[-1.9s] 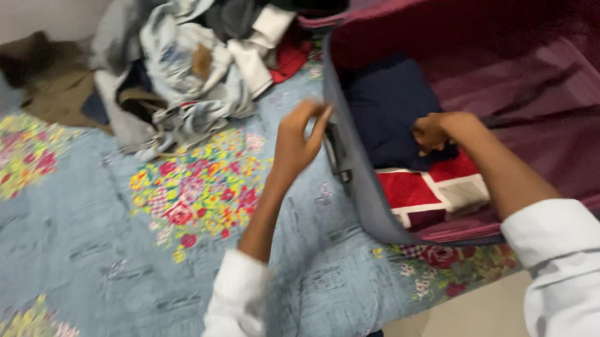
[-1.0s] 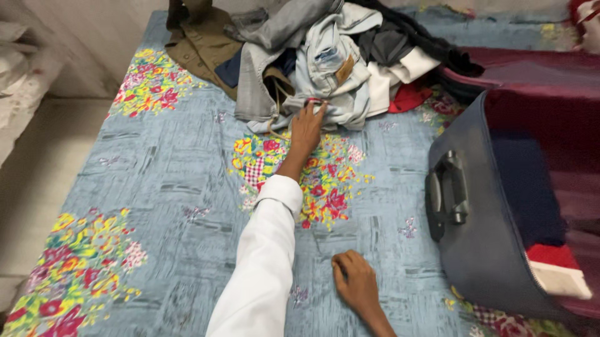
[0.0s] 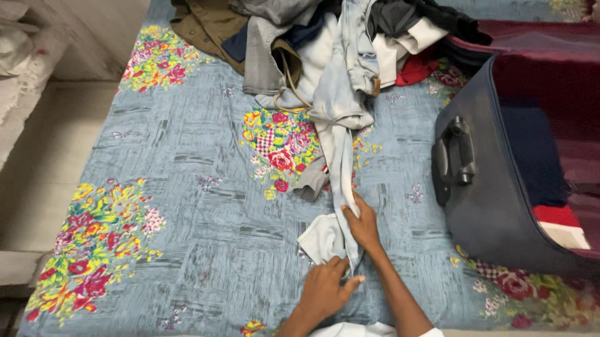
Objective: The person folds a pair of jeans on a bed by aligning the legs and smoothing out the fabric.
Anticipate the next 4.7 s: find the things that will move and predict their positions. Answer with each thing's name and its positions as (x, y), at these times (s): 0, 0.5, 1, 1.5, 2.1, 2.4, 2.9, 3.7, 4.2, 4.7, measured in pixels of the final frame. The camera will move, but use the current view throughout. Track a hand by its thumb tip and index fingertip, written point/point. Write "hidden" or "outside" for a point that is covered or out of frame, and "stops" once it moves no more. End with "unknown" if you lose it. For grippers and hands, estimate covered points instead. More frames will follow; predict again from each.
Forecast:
light blue faded jeans: (343, 98) (343, 147) (364, 189) (326, 195) (330, 227) (323, 222) (350, 233) (323, 214) (328, 197) (305, 196)
left hand: (357, 276)/(348, 265) (345, 204)/(327, 175) (376, 271)/(372, 248) (359, 272)/(357, 261) (298, 250)/(298, 245) (303, 253)/(303, 247) (335, 298)/(336, 288) (317, 271)/(316, 263) (281, 196)/(276, 191) (271, 211)/(270, 207)
right hand: (344, 208)/(348, 192) (344, 279)/(337, 258) (382, 188)/(382, 187) (333, 276)/(320, 265) (361, 333)/(335, 326) (362, 298)/(347, 279) (414, 210)/(375, 200) (341, 239)/(338, 214) (367, 292)/(348, 264) (385, 217)/(399, 179)

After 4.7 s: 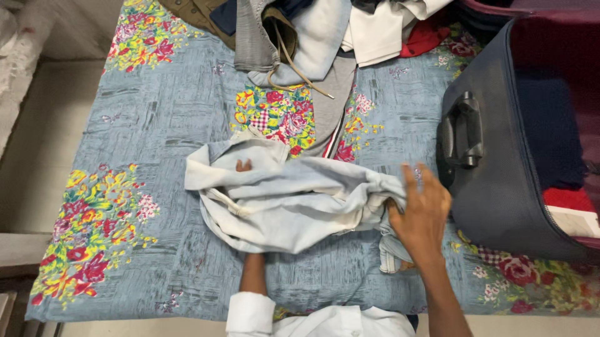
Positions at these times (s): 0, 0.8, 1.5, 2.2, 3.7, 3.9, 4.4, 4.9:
light blue faded jeans: (295, 201) (277, 207) (288, 206) (315, 163) (348, 163) (346, 165) (303, 166) (297, 165)
left hand: (273, 199)/(272, 194) (222, 172)/(216, 163) (274, 200)/(265, 188) (275, 204)/(266, 191) (297, 177)/(280, 141) (307, 194)/(297, 161) (165, 146)/(126, 131) (328, 185)/(326, 173)
right hand: (391, 205)/(407, 166) (390, 238)/(399, 210) (389, 228)/(392, 203) (396, 140)/(405, 132) (376, 200)/(385, 175) (375, 199)/(385, 175) (377, 201)/(386, 176) (387, 194)/(404, 174)

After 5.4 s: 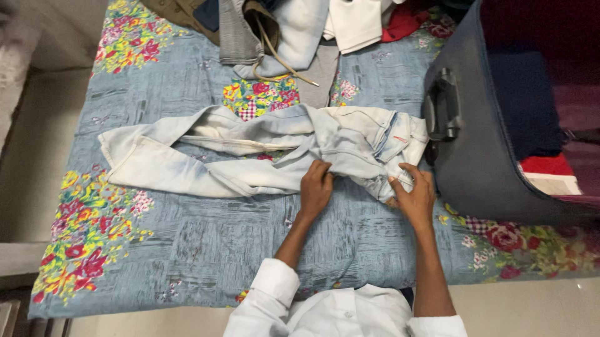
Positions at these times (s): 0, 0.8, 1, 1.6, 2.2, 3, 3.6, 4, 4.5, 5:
light blue faded jeans: (286, 150) (287, 155) (283, 152) (285, 156) (280, 162) (278, 167) (286, 188) (291, 184) (310, 188) (307, 168)
left hand: (329, 174)/(330, 165) (332, 181)/(329, 173) (334, 174)/(328, 172) (310, 173)/(307, 164) (320, 194)/(335, 174) (275, 187)/(276, 174) (356, 306)/(369, 293) (365, 169)/(368, 150) (379, 127)/(387, 117) (373, 151)/(376, 131)
right hand: (391, 179)/(403, 166) (401, 214)/(386, 208) (427, 118)/(435, 91) (376, 224)/(366, 213) (369, 235)/(365, 225) (378, 241)/(370, 217) (420, 163)/(431, 135) (380, 234)/(408, 213) (395, 227)/(419, 204) (405, 208)/(430, 192)

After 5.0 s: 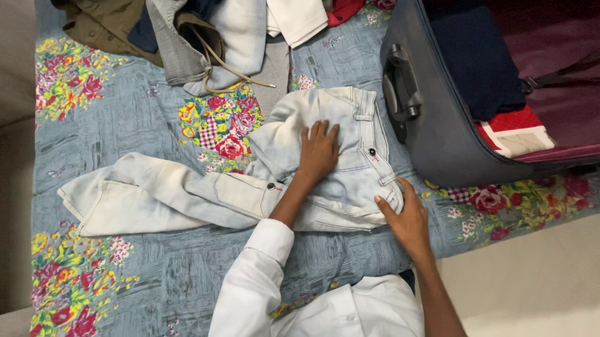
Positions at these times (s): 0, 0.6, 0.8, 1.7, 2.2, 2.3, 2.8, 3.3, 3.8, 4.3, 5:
light blue faded jeans: (272, 178) (267, 172) (265, 178) (259, 196) (255, 193) (256, 195) (261, 199) (269, 197) stops
left hand: (338, 144)/(335, 123) (335, 121)/(340, 102) (329, 182)/(332, 164) (277, 247)/(266, 240) (280, 183)/(270, 172) (291, 190)/(291, 179) (299, 206)/(300, 202) (253, 177)/(254, 163) (254, 189)/(251, 164) (275, 186)/(273, 182) (278, 185)/(271, 168)
right hand: (377, 199)/(400, 177) (390, 181)/(401, 164) (372, 198)/(383, 184) (332, 241)/(322, 239) (319, 216)/(318, 208) (320, 215)/(319, 207) (278, 187)/(270, 159) (329, 174)/(320, 171) (301, 176)/(293, 168) (300, 163)/(289, 158) (276, 150)/(281, 111)

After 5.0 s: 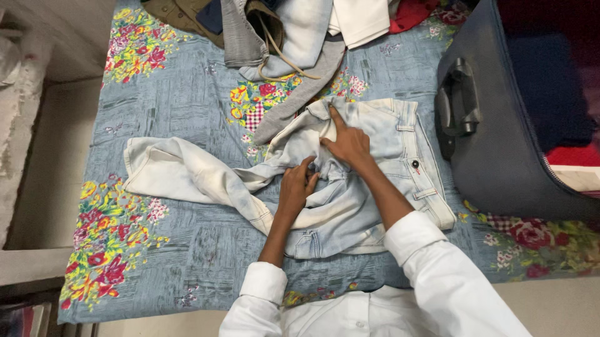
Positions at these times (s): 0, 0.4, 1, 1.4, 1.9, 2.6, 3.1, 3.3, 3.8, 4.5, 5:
light blue faded jeans: (309, 183) (310, 181) (311, 178) (313, 177) (307, 175) (309, 175) (306, 175) stops
left hand: (319, 175)/(315, 157) (315, 170)/(312, 159) (281, 169)/(278, 155) (297, 166)/(294, 153) (317, 188)/(310, 173) (296, 162)/(296, 154) (347, 216)/(344, 199) (341, 212)/(344, 200) (345, 212)/(343, 195) (377, 233)/(383, 215) (359, 248)/(370, 233)
right hand: (320, 141)/(332, 104) (347, 151)/(348, 145) (354, 142)/(359, 125) (379, 118)/(388, 116) (380, 124)/(387, 114) (381, 156)/(387, 149) (394, 167)/(397, 156) (413, 166)/(425, 153) (431, 212)/(442, 202) (430, 209)/(434, 200) (392, 245)/(385, 232)

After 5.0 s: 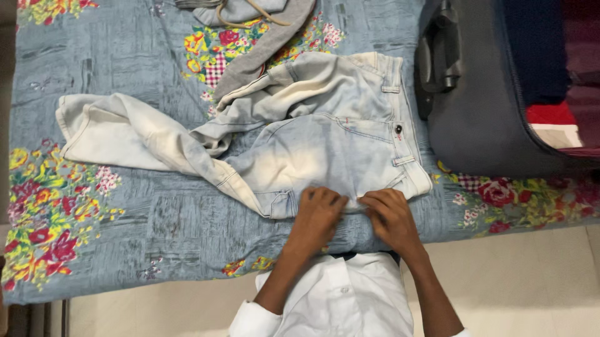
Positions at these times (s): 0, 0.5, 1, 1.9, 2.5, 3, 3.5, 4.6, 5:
light blue faded jeans: (274, 139) (271, 137) (275, 134) (275, 133) (275, 138) (274, 139) (271, 141) (268, 152) (263, 150)
left hand: (335, 215)/(346, 199) (311, 217)/(312, 192) (286, 212)/(285, 191) (265, 197)/(262, 176) (262, 218)/(265, 199) (260, 220)/(257, 200) (238, 197)/(221, 185) (202, 180)/(163, 174) (171, 188)/(155, 170)
right hand: (368, 211)/(361, 198) (341, 205)/(336, 195) (327, 206)/(312, 193) (311, 194)/(302, 182) (301, 211)/(297, 203) (288, 227)/(292, 217) (285, 226)/(279, 213) (246, 226)/(225, 214) (245, 225)/(230, 214)

